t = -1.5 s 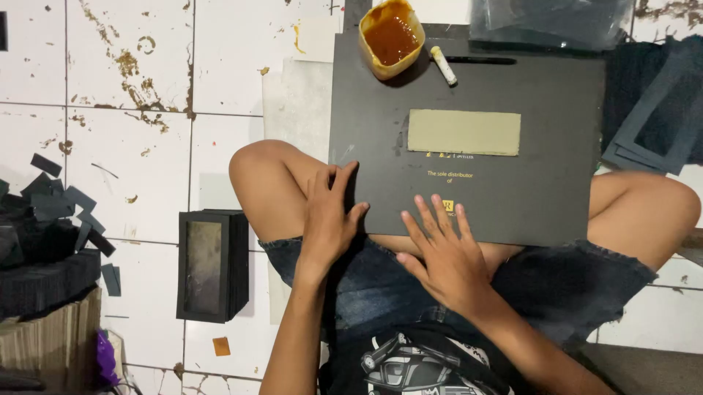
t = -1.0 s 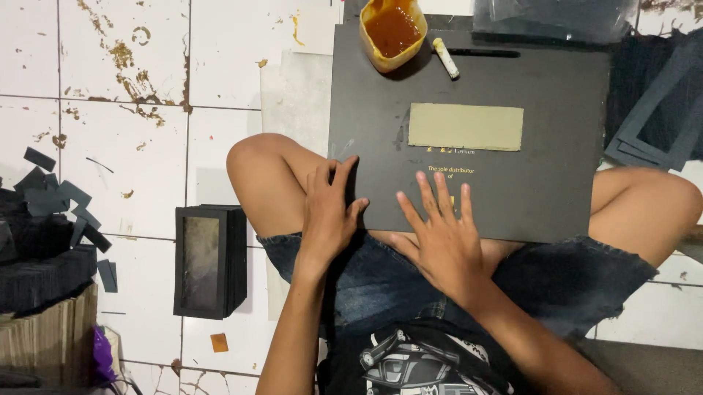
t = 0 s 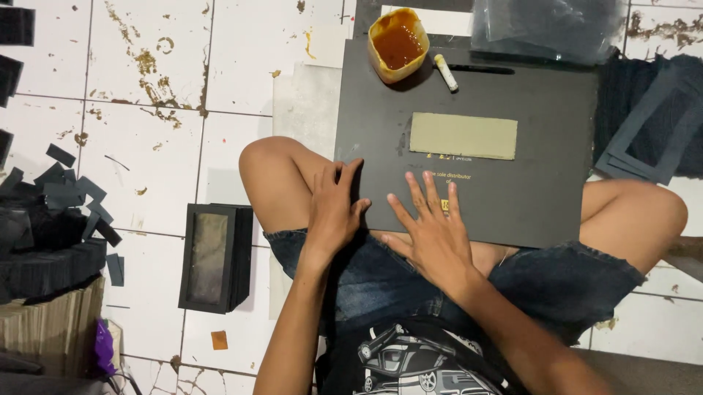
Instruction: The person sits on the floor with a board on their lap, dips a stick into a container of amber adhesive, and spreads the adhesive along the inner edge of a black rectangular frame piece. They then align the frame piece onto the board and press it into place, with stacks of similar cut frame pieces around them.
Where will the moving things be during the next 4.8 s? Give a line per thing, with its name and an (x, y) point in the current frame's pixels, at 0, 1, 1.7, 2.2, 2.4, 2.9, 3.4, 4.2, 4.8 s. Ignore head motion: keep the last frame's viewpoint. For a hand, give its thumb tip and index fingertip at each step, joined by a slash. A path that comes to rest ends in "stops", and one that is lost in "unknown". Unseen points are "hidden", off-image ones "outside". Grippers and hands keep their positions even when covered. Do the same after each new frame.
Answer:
right hand: (381, 237)/(390, 197) (391, 237)/(399, 196) (406, 238)/(417, 197) (400, 219)/(415, 184) (393, 197)/(409, 162) (405, 204)/(414, 166) (412, 209)/(421, 173) (406, 209)/(415, 171) (422, 217)/(429, 181)

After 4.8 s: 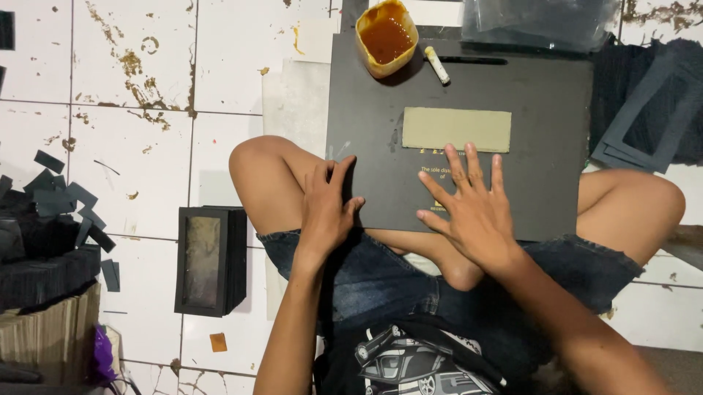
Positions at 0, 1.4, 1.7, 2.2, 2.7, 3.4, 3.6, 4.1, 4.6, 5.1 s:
left hand: (361, 199)/(354, 157) (340, 173)/(348, 152) (335, 172)/(343, 154) (344, 175)/(342, 155) (379, 206)/(353, 157) stops
right hand: (417, 213)/(423, 176) (376, 213)/(408, 169) (384, 251)/(390, 201) (385, 269)/(399, 218) (409, 258)/(424, 211) (409, 263)/(418, 221) (405, 234)/(416, 194) (399, 224)/(409, 183) (395, 222)/(409, 183) (438, 254)/(464, 212)

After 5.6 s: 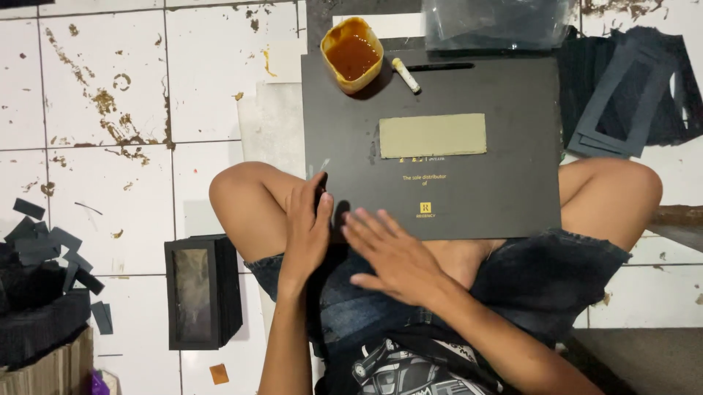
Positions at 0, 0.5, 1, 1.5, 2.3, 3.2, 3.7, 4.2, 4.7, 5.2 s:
black rectangular frame piece: (622, 94) (622, 94) (622, 94) (622, 94) (622, 94) (622, 94) (632, 100) (626, 96) (561, 95) (447, 194)
left hand: (328, 190)/(326, 171) (320, 188)/(324, 170) (311, 187)/(315, 169) (276, 193)/(291, 173) (325, 179)/(333, 161) (406, 180)/(409, 180) (404, 195)/(409, 188) (411, 189)/(414, 183) (375, 183)/(382, 172) (392, 211)/(388, 179)
right hand: (351, 283)/(343, 228) (396, 205)/(440, 160) (441, 206)/(471, 162) (304, 249)/(302, 214) (333, 252)/(324, 221) (616, 122)/(624, 116) (584, 133)/(596, 140) (598, 130)/(612, 127) (575, 183)/(599, 161) (500, 214)/(505, 181)

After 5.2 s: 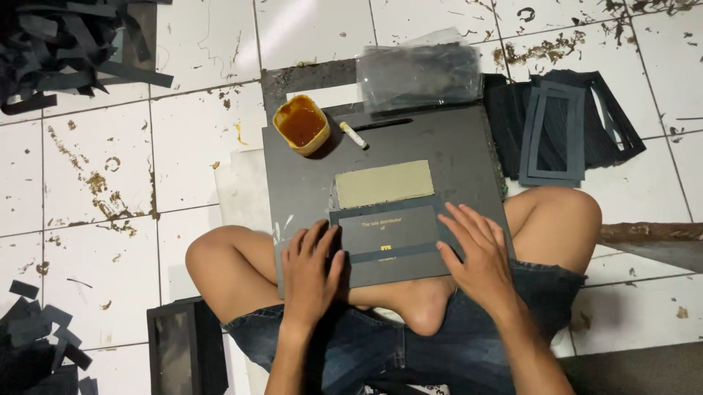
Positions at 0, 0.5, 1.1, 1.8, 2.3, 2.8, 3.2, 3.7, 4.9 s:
white glue applicator stick: (354, 135) (354, 135) (354, 135) (348, 120) (303, 115) (325, 143) (418, 186) (456, 209) (452, 208)
left hand: (342, 255)/(335, 226) (333, 245)/(334, 220) (331, 241)/(329, 213) (307, 223)/(304, 204) (306, 212)/(309, 205) (305, 211)/(310, 205) (310, 211)/(308, 201) (332, 218)/(322, 205) (335, 218)/(325, 203)
right hand: (442, 246)/(441, 216) (452, 236)/(443, 210) (427, 204)/(425, 193) (355, 132)/(354, 120) (302, 114)/(304, 112) (331, 137)/(328, 137) (439, 181)/(426, 178) (462, 211)/(465, 205) (458, 209)/(457, 206)

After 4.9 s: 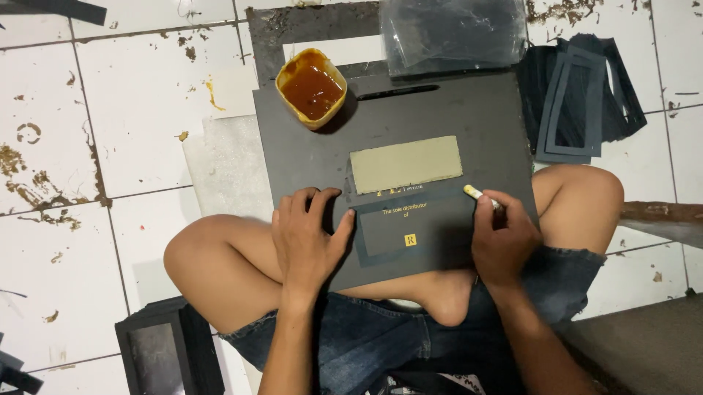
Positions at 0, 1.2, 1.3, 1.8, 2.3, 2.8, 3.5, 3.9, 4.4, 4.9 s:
white glue applicator stick: (481, 197) (431, 206) (422, 207) (445, 203) (430, 205) (394, 209) (374, 210) (476, 168) (360, 114) (323, 86)
left hand: (353, 210)/(340, 193) (364, 254)/(354, 207) (364, 254)/(353, 206) (362, 252)/(356, 209) (367, 249)/(363, 212) (363, 249)/(361, 213) (362, 249)/(360, 213) (363, 251)/(356, 214) (358, 255)/(347, 213) (359, 257)/(347, 215)
right hand: (484, 197)/(484, 195) (433, 205)/(431, 202) (421, 207)/(419, 204) (447, 203)/(448, 197) (429, 204)/(425, 201) (392, 210)/(387, 206) (374, 214)/(368, 208) (501, 166)/(493, 164) (368, 123)/(367, 106) (322, 74)/(320, 69)

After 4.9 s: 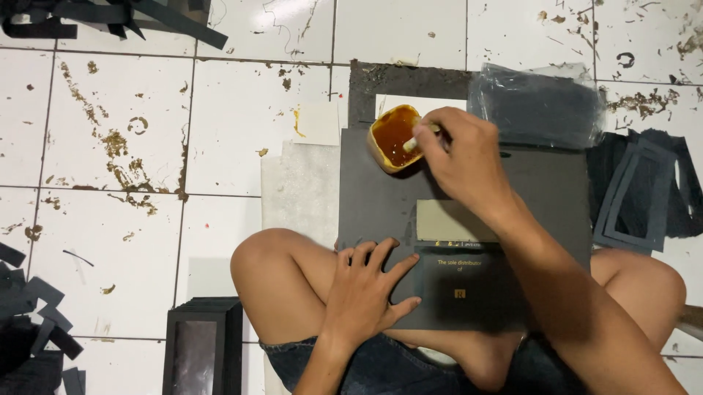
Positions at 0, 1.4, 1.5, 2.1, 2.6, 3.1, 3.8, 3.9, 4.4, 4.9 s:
white glue applicator stick: (420, 138) (527, 256) (519, 256) (450, 257) (565, 256) (545, 257) (538, 257) (538, 263) (539, 269) (566, 283)
black rectangular frame piece: (469, 279) (472, 270) (471, 270) (469, 269) (471, 269) (472, 269) (450, 265) (451, 265) (450, 264) (463, 263)
left hand: (416, 297)/(413, 255) (419, 287)/(414, 243) (418, 288)/(414, 244) (419, 288)/(418, 248) (422, 285)/(419, 244) (502, 235)/(496, 226) (503, 232)/(497, 211) (506, 236)/(499, 212) (508, 234)/(499, 214) (514, 217)/(518, 215)
right hand: (423, 129)/(421, 125) (532, 261)/(534, 256) (522, 261)/(526, 255) (456, 261)/(455, 253) (573, 262)/(573, 252) (542, 259)/(541, 252) (534, 257)/(537, 254) (534, 262)/(536, 257) (534, 270)/(537, 266) (571, 281)/(569, 274)

